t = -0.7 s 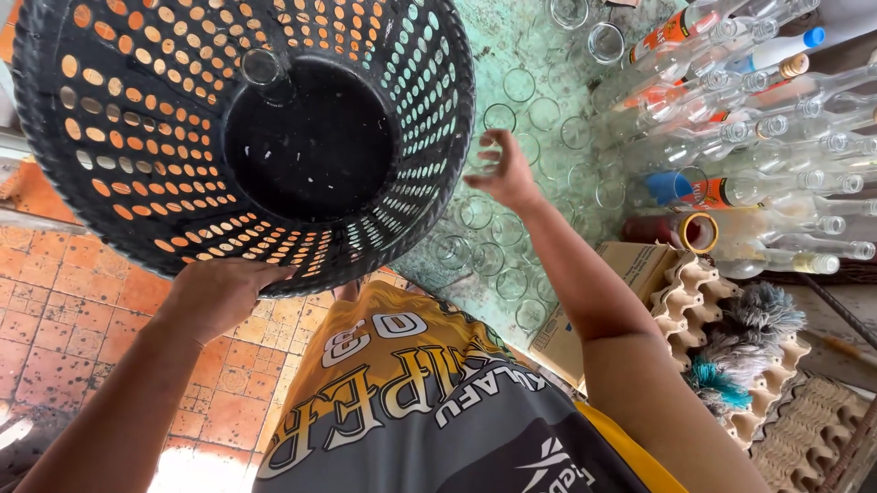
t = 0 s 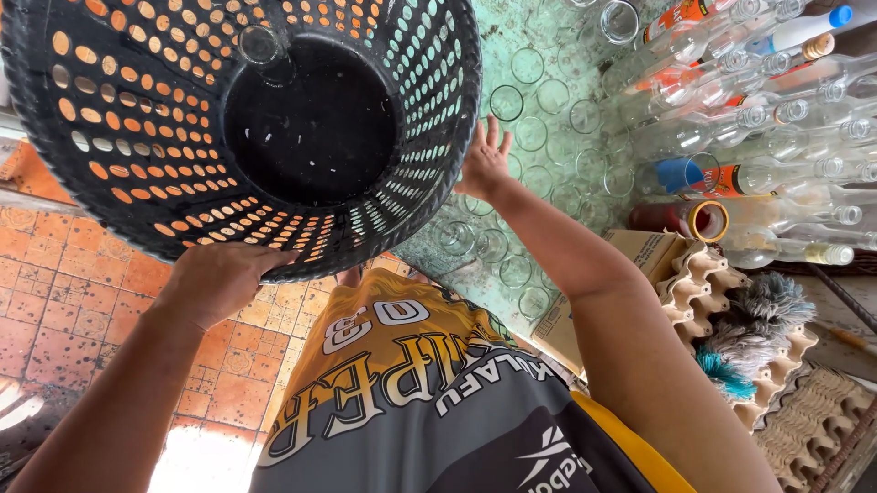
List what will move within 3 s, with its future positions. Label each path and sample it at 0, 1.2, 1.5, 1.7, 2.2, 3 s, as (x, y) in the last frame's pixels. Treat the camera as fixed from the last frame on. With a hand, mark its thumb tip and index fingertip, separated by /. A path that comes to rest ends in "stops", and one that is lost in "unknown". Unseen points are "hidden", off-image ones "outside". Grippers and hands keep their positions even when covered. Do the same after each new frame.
black perforated plastic basket: (281, 110) (288, 98) (284, 94) (278, 88) (279, 98) (297, 113)
clear drinking glass: (265, 53) (253, 44) (230, 44) outside (318, 73) (455, 205)
left hand: (251, 281)/(285, 254) (268, 272)/(296, 256) (273, 272)/(297, 254) (272, 268)/(299, 243) (258, 268)/(302, 244) (262, 274)/(306, 248)
right hand: (457, 193)/(461, 138) (276, 12)/(271, 59) (233, 32)/(243, 48) outside unknown

